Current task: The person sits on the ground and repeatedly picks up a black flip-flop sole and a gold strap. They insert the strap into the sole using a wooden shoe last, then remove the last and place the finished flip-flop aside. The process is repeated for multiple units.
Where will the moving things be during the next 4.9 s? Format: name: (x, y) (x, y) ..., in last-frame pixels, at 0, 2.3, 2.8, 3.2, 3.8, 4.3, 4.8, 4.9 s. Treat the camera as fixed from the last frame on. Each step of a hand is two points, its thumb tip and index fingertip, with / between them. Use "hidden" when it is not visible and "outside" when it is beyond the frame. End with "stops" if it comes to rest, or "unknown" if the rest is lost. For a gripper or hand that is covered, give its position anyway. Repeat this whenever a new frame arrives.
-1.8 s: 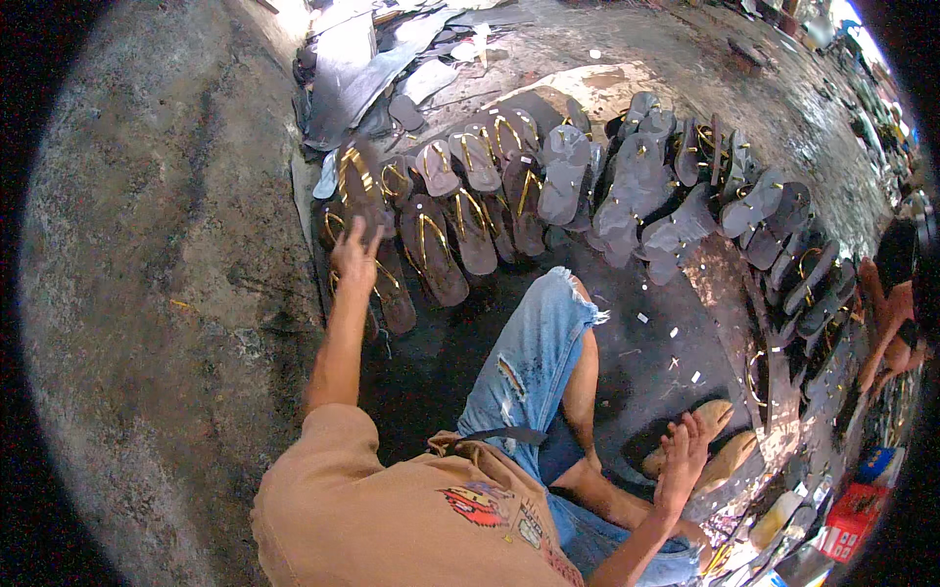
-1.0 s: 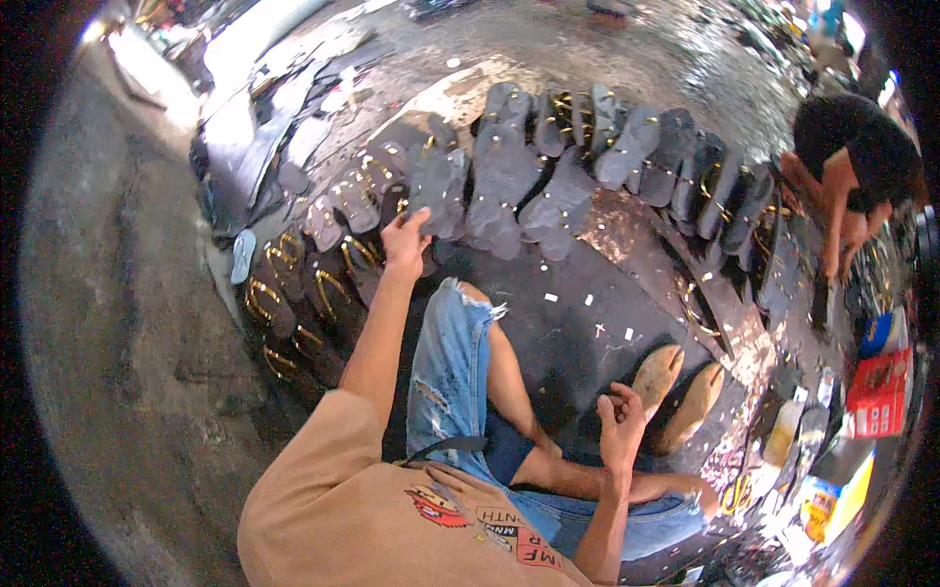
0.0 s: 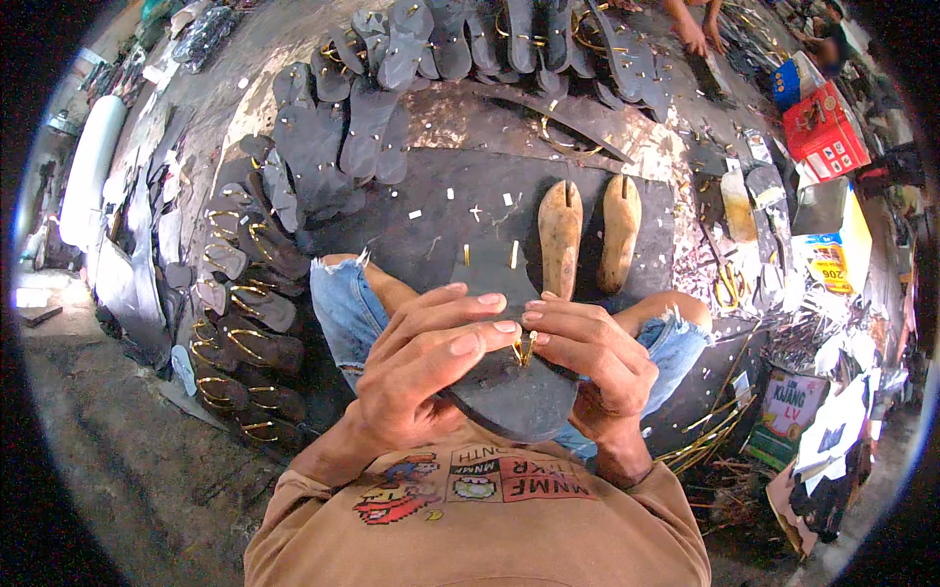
dark flip-flop with gold strap: (502, 352) (439, 261) (466, 350) (527, 274) (495, 290) (490, 236) (429, 230) (477, 288)
wooden shoe last: (560, 238) (450, 283) (431, 376) (488, 299) (549, 296) (494, 246) (557, 222) (563, 227)
left hand: (505, 388)/(511, 331) (416, 268)/(459, 267) (402, 379)/(454, 359) (492, 335)/(476, 285) (473, 316)/(474, 326) (445, 286)/(464, 276) (424, 300)/(386, 255) (455, 354)/(428, 299)
right hand: (532, 363)/(537, 338) (464, 356)/(474, 297) (499, 404)/(478, 419) (514, 348)/(516, 321) (551, 383)/(545, 319) (457, 329)/(530, 253) (512, 279)/(545, 210) (503, 273)/(533, 204)

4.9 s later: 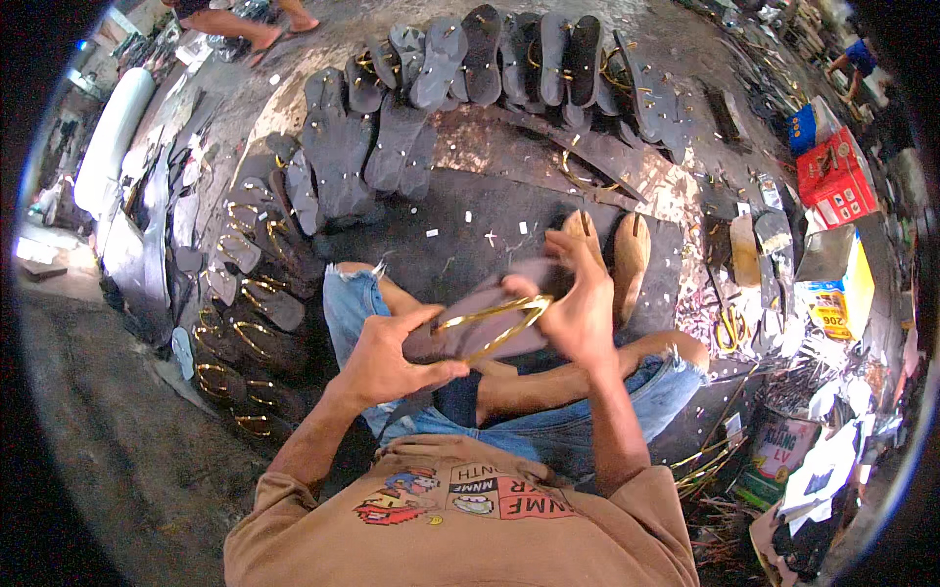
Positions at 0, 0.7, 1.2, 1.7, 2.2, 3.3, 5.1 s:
dark flip-flop with gold strap: (489, 314) (467, 348) (442, 364) (420, 363) (218, 369) (234, 365) (234, 365)
dark flip-flop with gold strap: hidden hidden hidden hidden hidden (495, 258) (410, 248)
wooden shoe last: (582, 242) (582, 242) (582, 242) (582, 242) (582, 242) (582, 242) (554, 291)
left hand: (460, 374)/(440, 318) (429, 380)/(429, 342) (405, 400)/(403, 364) (387, 397)/(384, 368) (233, 388)/(232, 384) (479, 345)/(442, 292) (373, 194)/(372, 160)
right hand: (515, 302)/(551, 238) (519, 336)/(519, 303) (489, 335)/(489, 318) (474, 342)/(471, 322) (502, 295)/(503, 274) (526, 275)/(530, 256) (564, 345)/(584, 284)

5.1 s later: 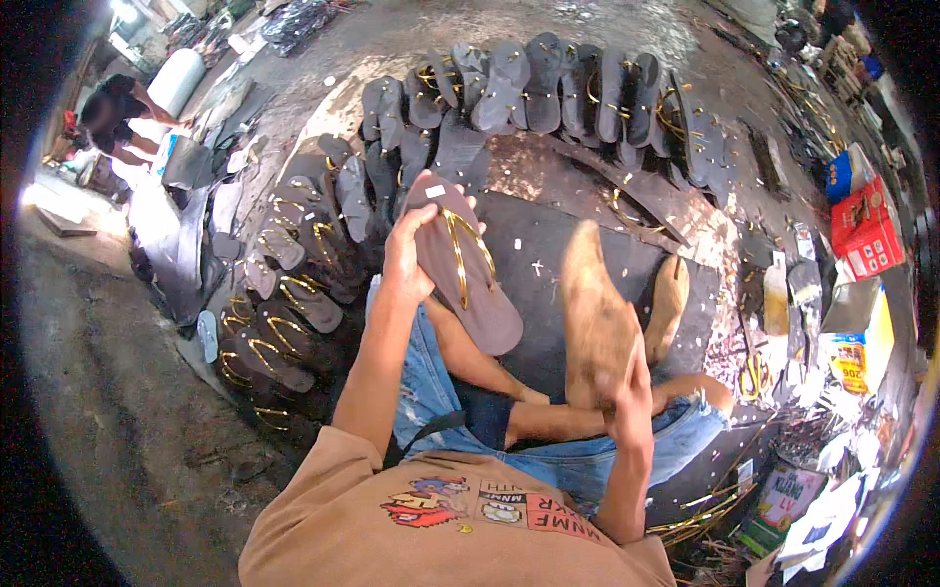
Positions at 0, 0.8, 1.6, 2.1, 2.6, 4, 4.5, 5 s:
dark flip-flop with gold strap: (463, 264) (507, 290) (592, 364) (535, 333) (472, 336) (494, 315) (280, 257) (286, 229)
dark flip-flop with gold strap: hidden hidden hidden hidden hidden hidden (675, 111) (506, 282)
wooden shoe last: (598, 320) (508, 317) (534, 405) (568, 354) (523, 358) (577, 270) stops
left hand: (432, 207)/(432, 173) (475, 304)/(512, 301) (492, 468)/(526, 380) (509, 366)/(510, 362) (504, 384)/(521, 396) (450, 355)/(450, 324) (286, 271)/(290, 272) (466, 264)/(478, 226)
right hand: (603, 373)/(625, 315) (508, 388)/(536, 333) (530, 453)/(522, 451) (534, 452)/(551, 373) (510, 492)/(567, 364) (546, 289)/(550, 264) (698, 140)/(711, 138) (545, 395)/(534, 386)

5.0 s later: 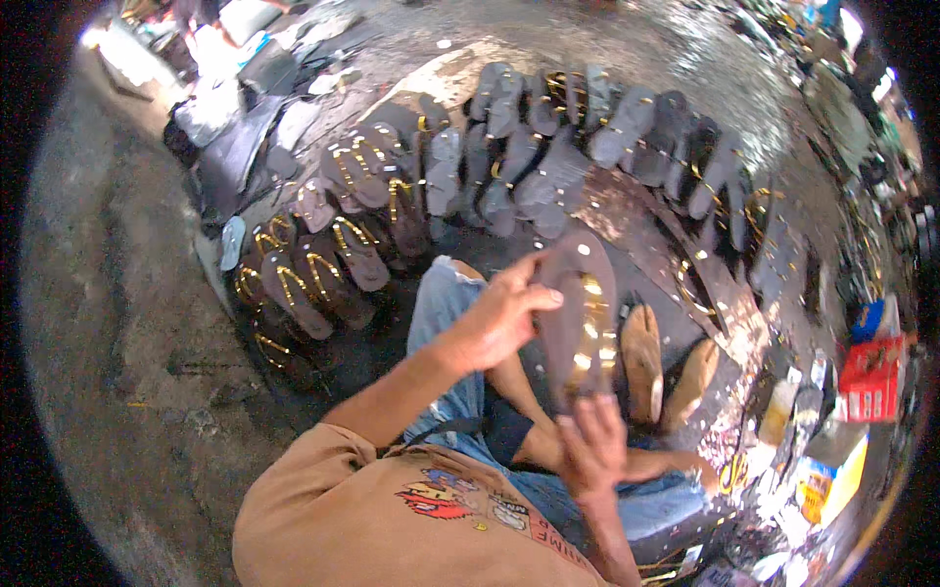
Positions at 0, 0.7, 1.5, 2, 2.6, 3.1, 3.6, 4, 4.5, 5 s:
dark flip-flop with gold strap: (577, 320) (609, 432) (553, 333) (519, 242) (579, 323) (571, 426) (634, 416) (601, 371) (553, 360) (587, 284)
wooden shoe last: (642, 362) (642, 362) (641, 353) (572, 382) (568, 347) (511, 433) (572, 426) (616, 400) (576, 390) (569, 354)
left hand: (557, 292)/(571, 258) (578, 443)/(619, 413) (560, 299)/(586, 263) (507, 210)/(511, 158) (538, 306)/(563, 305) (492, 417)/(527, 428) (576, 487)/(575, 399) (566, 399)/(549, 393) (541, 411)/(561, 411) (534, 319)/(540, 303)
right hand: (567, 433)/(562, 422) (616, 452)/(636, 429) (648, 370)/(691, 355) (584, 470)/(615, 410) (548, 424)/(597, 382) (556, 471)/(539, 496) (548, 456)/(544, 441) (565, 481)/(602, 412) (526, 494)/(635, 406) (527, 428)/(606, 382)

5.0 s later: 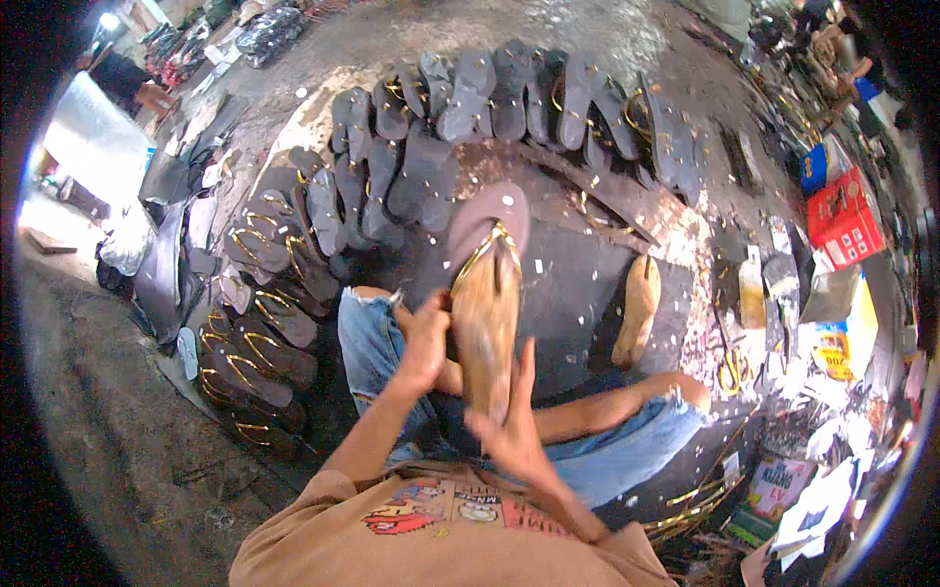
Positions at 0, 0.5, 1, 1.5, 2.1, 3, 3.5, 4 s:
dark flip-flop with gold strap: (485, 257) (494, 335) (276, 244) (269, 222) stops
dark flip-flop with gold strap: hidden hidden hidden (613, 121) (522, 381) (464, 321) (423, 267) (454, 279)
wooden shoe last: (486, 330) (568, 296) stops
wooden shoe last: (636, 311) (636, 311) (636, 311) (636, 311) (636, 311) (636, 311) (573, 350) (495, 361)
left hand: (445, 310)/(451, 293) (472, 383)/(457, 335) (299, 307)/(288, 301) (287, 314)/(282, 307) (499, 395)/(532, 350) (459, 307)/(480, 254) (376, 223)/(359, 188) (435, 249)/(440, 212)
right hand: (472, 415)/(534, 343) (560, 310)/(558, 296) (542, 155)/(568, 132) (670, 166)/(669, 157) (552, 403)/(548, 356) (643, 312)/(685, 285) (604, 401)/(599, 370) (522, 427)/(545, 374)

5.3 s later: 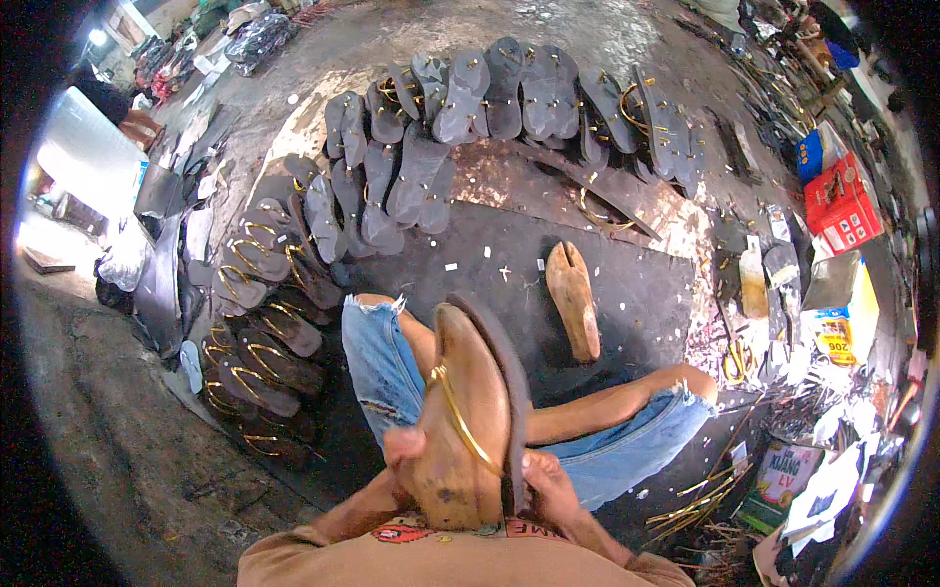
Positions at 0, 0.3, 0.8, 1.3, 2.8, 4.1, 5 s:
dark flip-flop with gold strap: (511, 399) (548, 352) (517, 350) (497, 332) (450, 310) hidden hidden
wooden shoe last: (458, 423) (510, 385) (561, 364) (536, 348) (626, 295) stops
left hand: (423, 444)/(476, 413) (510, 437)/(494, 358) (502, 396)/(492, 403) (497, 395)/(520, 359) (406, 376)/(388, 335) (507, 408)/(518, 383) (510, 434)/(518, 425)
right hand: (520, 460)/(502, 470) (524, 406)/(510, 399) (556, 463)/(548, 395) (515, 449)/(564, 343) (571, 291)/(566, 242) (548, 401)/(541, 357) (541, 432)/(536, 388)

